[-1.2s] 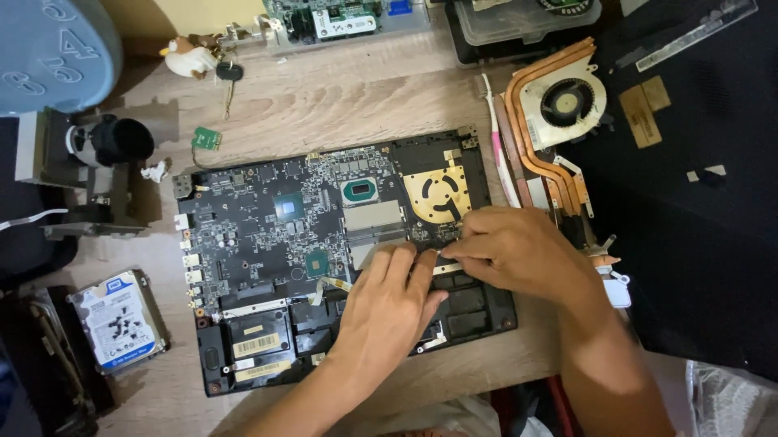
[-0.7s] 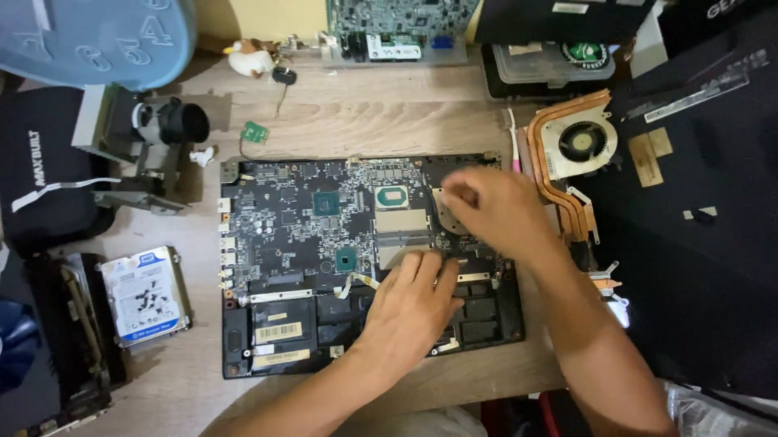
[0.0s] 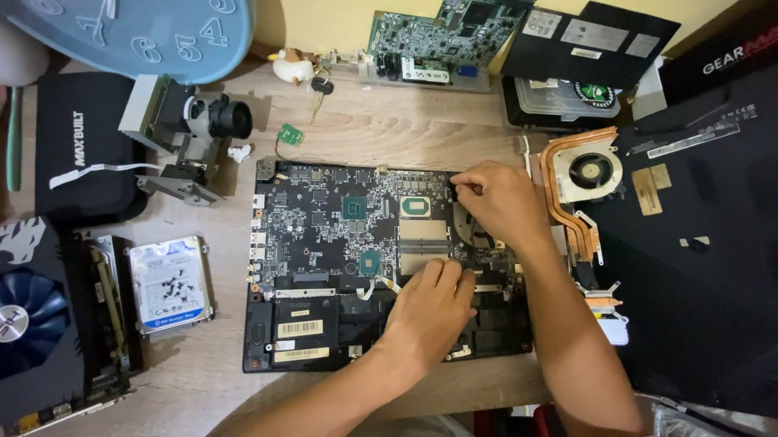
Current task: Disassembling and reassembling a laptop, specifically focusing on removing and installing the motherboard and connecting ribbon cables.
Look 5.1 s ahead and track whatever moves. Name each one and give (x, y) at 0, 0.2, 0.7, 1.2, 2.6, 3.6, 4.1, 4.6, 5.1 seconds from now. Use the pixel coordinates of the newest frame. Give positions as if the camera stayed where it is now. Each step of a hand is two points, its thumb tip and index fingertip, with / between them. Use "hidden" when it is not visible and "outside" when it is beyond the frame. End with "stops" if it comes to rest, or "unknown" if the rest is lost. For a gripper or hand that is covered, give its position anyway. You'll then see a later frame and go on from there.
left hand: (469, 314)/(465, 273) (473, 314)/(463, 281) (470, 309)/(472, 271) (473, 311)/(476, 274) (473, 311)/(475, 274) (300, 263)/(301, 232) (256, 306)/(247, 282) (252, 304)/(257, 282) (255, 310)/(251, 296)
right hand: (463, 188)/(454, 182) (468, 190)/(455, 187) (480, 213)/(476, 198) (476, 241)/(476, 226) (472, 249)/(465, 245) (513, 223)/(509, 209) (518, 282)/(517, 253) (507, 301)/(502, 287) (510, 302)/(505, 288)

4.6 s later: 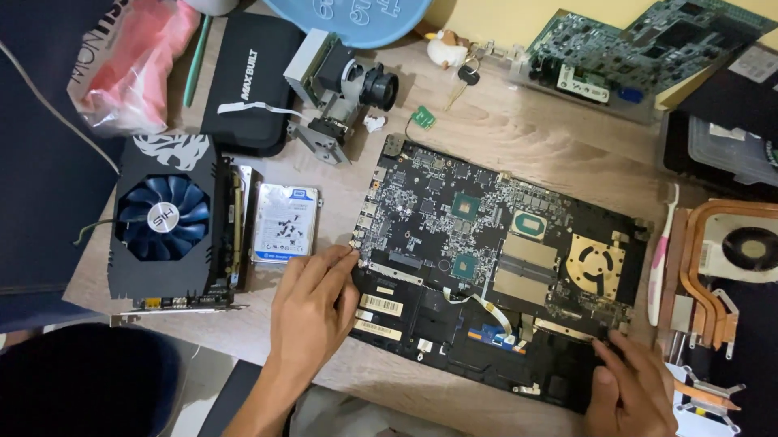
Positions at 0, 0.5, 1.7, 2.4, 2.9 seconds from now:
open laptop chassis with motherboard: (492, 272) (493, 274) (498, 274) (475, 275) (473, 274)
left hand: (347, 273)/(357, 254) (347, 280)/(348, 266) (338, 331)/(335, 312) (342, 328)/(326, 300) (334, 317)/(325, 295)
right hand: (602, 361)/(596, 343) (605, 363)/(599, 345) (653, 371)/(649, 361) (599, 388)/(617, 370) (601, 385)/(612, 369)

